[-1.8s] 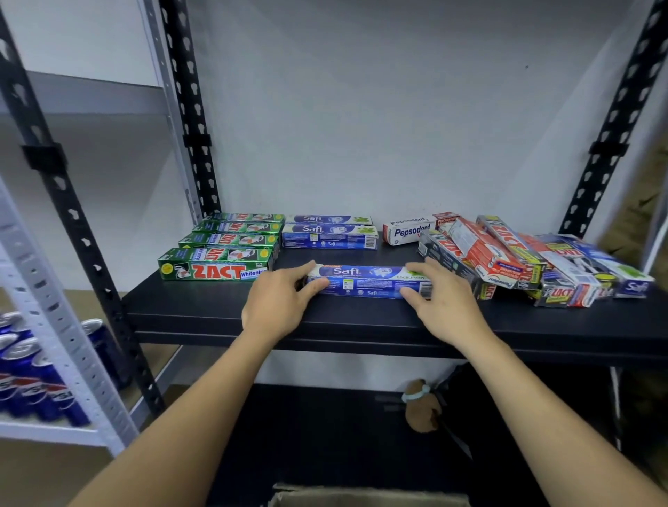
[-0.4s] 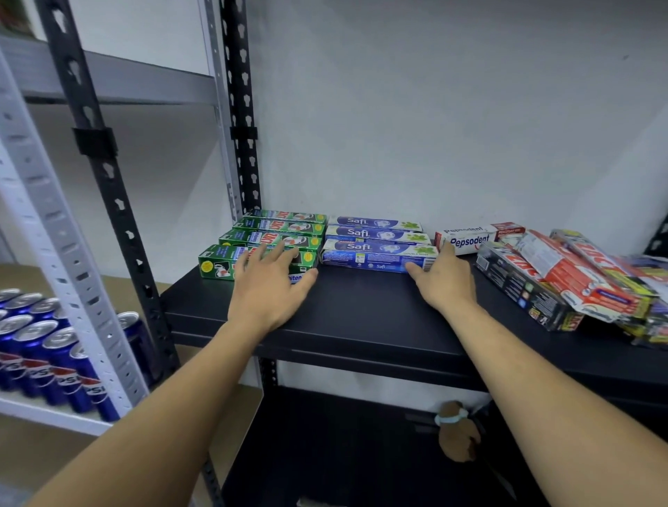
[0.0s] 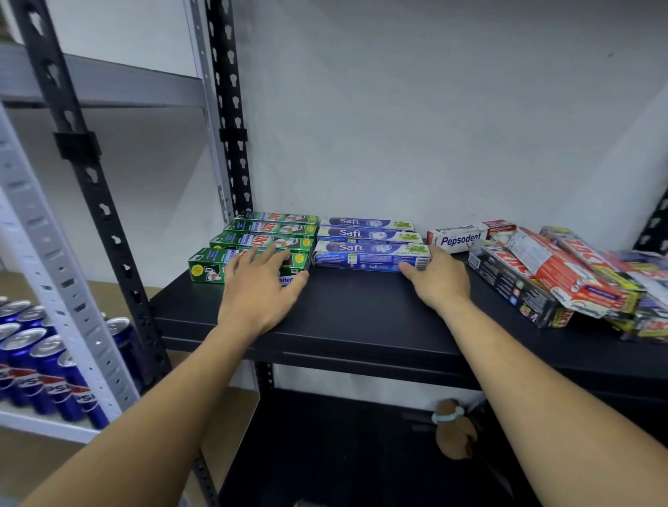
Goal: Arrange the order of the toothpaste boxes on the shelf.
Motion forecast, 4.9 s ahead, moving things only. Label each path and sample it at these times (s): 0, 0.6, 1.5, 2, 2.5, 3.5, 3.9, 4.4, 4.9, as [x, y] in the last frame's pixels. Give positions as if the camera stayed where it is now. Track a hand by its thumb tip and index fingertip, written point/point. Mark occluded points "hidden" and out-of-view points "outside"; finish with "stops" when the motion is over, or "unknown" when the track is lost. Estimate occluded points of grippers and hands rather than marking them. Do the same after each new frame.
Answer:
blue Safi toothpaste box: [649, 261] [649, 261] [649, 261] [649, 261] outside outside [620, 235] [406, 285] [382, 283]
left hand: [304, 268]/[287, 249] [299, 269]/[287, 248] [419, 293]/[409, 262] [624, 300]/[574, 241] [621, 301]/[588, 243] [636, 305]/[593, 237] [556, 292]/[502, 234] [317, 261]/[289, 224] [307, 272]/[296, 251]
right hand: [401, 261]/[421, 255] [403, 261]/[426, 252] [489, 271]/[484, 247] outside outside outside outside [454, 308]/[448, 270] [429, 297]/[434, 266]

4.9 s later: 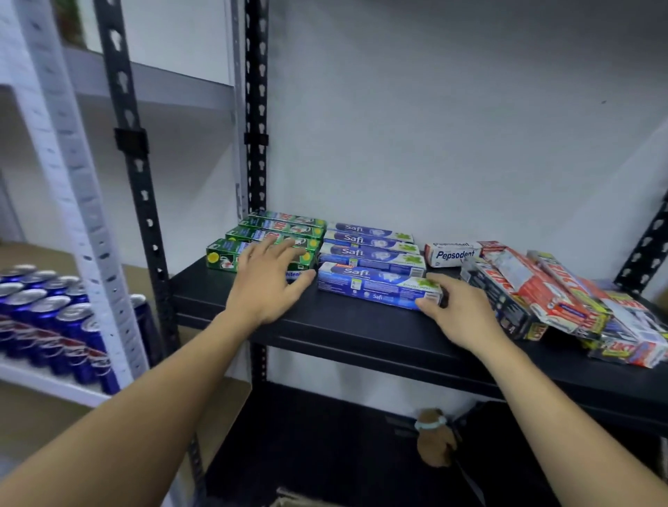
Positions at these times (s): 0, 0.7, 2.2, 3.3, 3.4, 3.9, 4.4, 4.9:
grey ZACT toothpaste box: [569, 290] [569, 290] [569, 290] [581, 277] [584, 278] [633, 283] outside outside
red and white Pepsodent toothpaste box: [534, 290] [534, 290] [534, 290] [534, 290] [534, 290] [534, 290] [534, 290] [563, 276]
grey ZACT toothpaste box: [501, 300] [501, 300] [501, 300] [516, 299] [516, 299] [515, 297] [538, 294] [538, 294]
left hand: [312, 268]/[303, 249] [339, 279]/[340, 268] [396, 281]/[400, 266] [545, 330]/[522, 281] [543, 329]/[522, 281] [540, 328]/[514, 280] [648, 372]/[617, 299] [645, 294]/[621, 271]
right hand: [418, 302]/[426, 275] [414, 288]/[422, 289] [499, 276]/[492, 262] [569, 305]/[583, 284] [572, 300]/[577, 285] outside outside outside

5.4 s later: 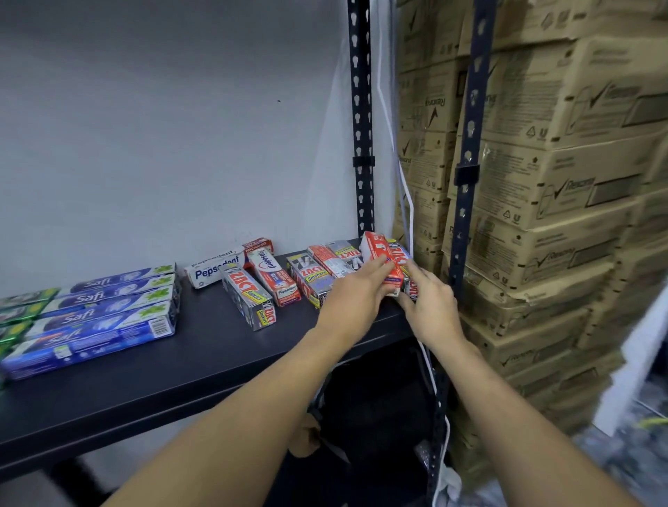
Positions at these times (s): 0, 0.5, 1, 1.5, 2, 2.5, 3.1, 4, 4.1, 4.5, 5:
grey ZACT toothpaste box: [402, 266] [408, 272] [407, 288] stops
grey ZACT toothpaste box: [248, 297] [248, 297] [234, 304] [223, 316] [168, 293] stops
white and red Pepsodent toothpaste box: [228, 264] [228, 264] [228, 264] [228, 264] [228, 264] [224, 265] [241, 262] [237, 257] stops
white and red Pepsodent toothpaste box: [273, 276] [273, 276] [273, 276] [273, 291] [288, 296] [281, 286] stops
left hand: [392, 285]/[391, 261] [319, 288]/[308, 260] [262, 324]/[252, 293] [252, 340]/[238, 302] [234, 323]/[223, 290] [116, 330]/[103, 309] stops
right hand: [396, 294]/[403, 261] [400, 292]/[405, 254] [286, 302]/[278, 275] [294, 312]/[285, 306] [295, 310]/[291, 316] [221, 274]/[208, 248] [209, 277]/[214, 261] [195, 270]/[207, 258] [196, 269]/[207, 257] [200, 272]/[207, 255] [195, 271]/[204, 258]

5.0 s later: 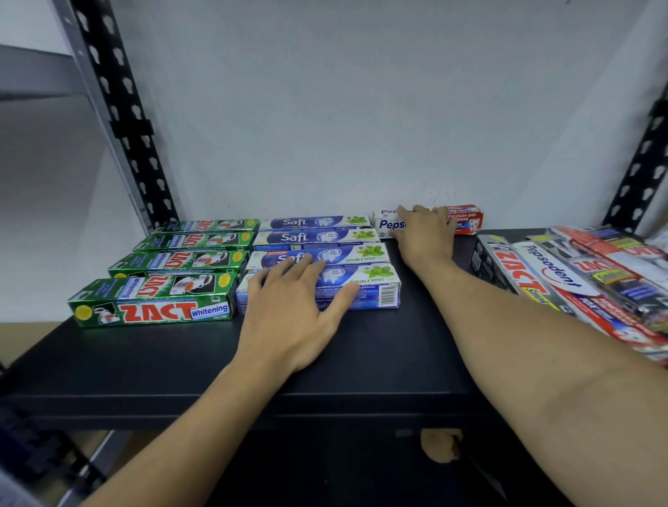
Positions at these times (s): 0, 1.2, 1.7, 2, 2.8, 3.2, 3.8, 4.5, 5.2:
grey ZACT toothpaste box: [514, 273] [514, 273] [514, 273] [598, 303] [529, 308] [575, 315] [617, 315] stops
white and red Pepsodent toothpaste box: [577, 289] [577, 289] [577, 289] [611, 303] [632, 312] outside outside [525, 249] [446, 234]
left hand: [353, 285]/[325, 257] [355, 288]/[321, 260] [506, 324]/[480, 275] [620, 361]/[586, 309] [549, 350]/[508, 300] [629, 370]/[558, 312] [647, 383]/[624, 310] [383, 303]/[343, 253] [379, 298]/[341, 255]
right hand: [393, 229]/[402, 215] [452, 233]/[420, 200] [634, 310]/[614, 300] [651, 359]/outside outside outside outside [566, 236]/[545, 210] [468, 242]/[450, 227]

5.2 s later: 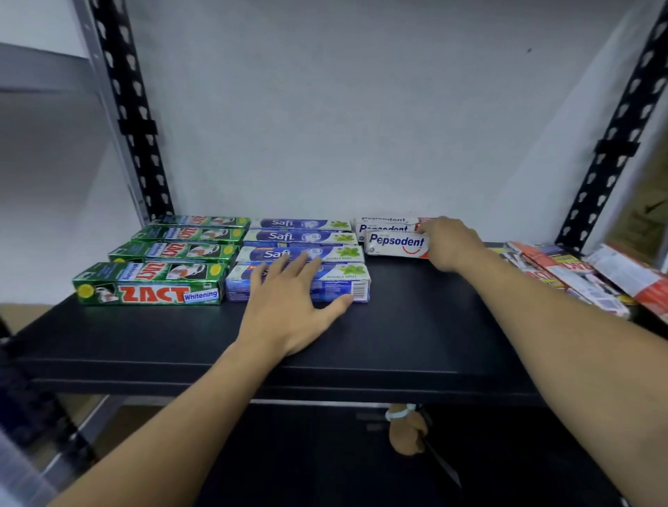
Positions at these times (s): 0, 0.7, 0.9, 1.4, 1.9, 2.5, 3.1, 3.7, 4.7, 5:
grey ZACT toothpaste box: [539, 315] [539, 315] [539, 315] [539, 315] [539, 315] [539, 315] [539, 315] [570, 327] [617, 343] [638, 348]
white, red and blue Pepsodent toothpaste box: [569, 277] [569, 277] [569, 277] [569, 277] [569, 277] [569, 277] [569, 277] [569, 277] [607, 309] [624, 314]
left hand: [349, 292]/[321, 254] [349, 293]/[321, 256] [349, 293]/[321, 256] [349, 293]/[321, 256] [348, 292]/[322, 256] [349, 292]/[321, 254] [361, 301]/[343, 264] [630, 353]/[560, 300] [626, 353]/[541, 302] [622, 350]/[542, 302]
right hand: [434, 250]/[421, 236] [413, 248]/[415, 228] [412, 248]/[413, 224] [421, 236]/[412, 233] [426, 236]/[418, 233] [419, 235]/[413, 232] [450, 234]/[454, 221] [633, 332]/[604, 307] [638, 354]/[648, 314] [667, 342]/outside

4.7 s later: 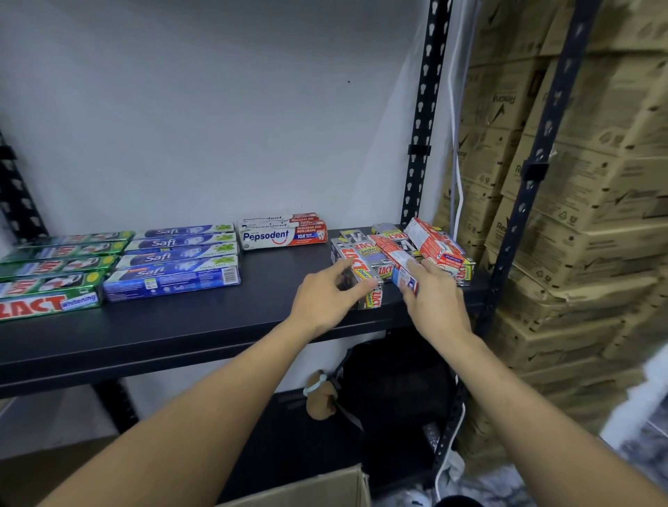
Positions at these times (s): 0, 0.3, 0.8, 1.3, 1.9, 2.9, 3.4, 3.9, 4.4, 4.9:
grey ZACT toothpaste box: [356, 271] [356, 269] [330, 256] stops
white, red and blue Pepsodent toothpaste box: [397, 259] [402, 260] [376, 232] [266, 270] [256, 295] [290, 286] [312, 276] [306, 268] [298, 249] [292, 246]
grey ZACT toothpaste box: [399, 240] [399, 240] [399, 240] [399, 240] [399, 240] [384, 238] [379, 250] stops
left hand: [380, 279]/[354, 261] [379, 278]/[356, 261] [342, 236]/[328, 237] [217, 263]/[196, 262] [200, 304]/[184, 297] [252, 307]/[234, 289] [277, 293]/[260, 276] [229, 268]/[211, 247] [224, 279]/[205, 251] [225, 280]/[205, 251]
right hand: [406, 283]/[412, 257] [414, 271]/[421, 251] [405, 249]/[410, 227] [307, 286]/[299, 248] [297, 293]/[291, 276] [396, 245]/[403, 234] [364, 259]/[364, 254] [318, 271]/[322, 250] [307, 254]/[310, 238] [301, 250]/[302, 233]

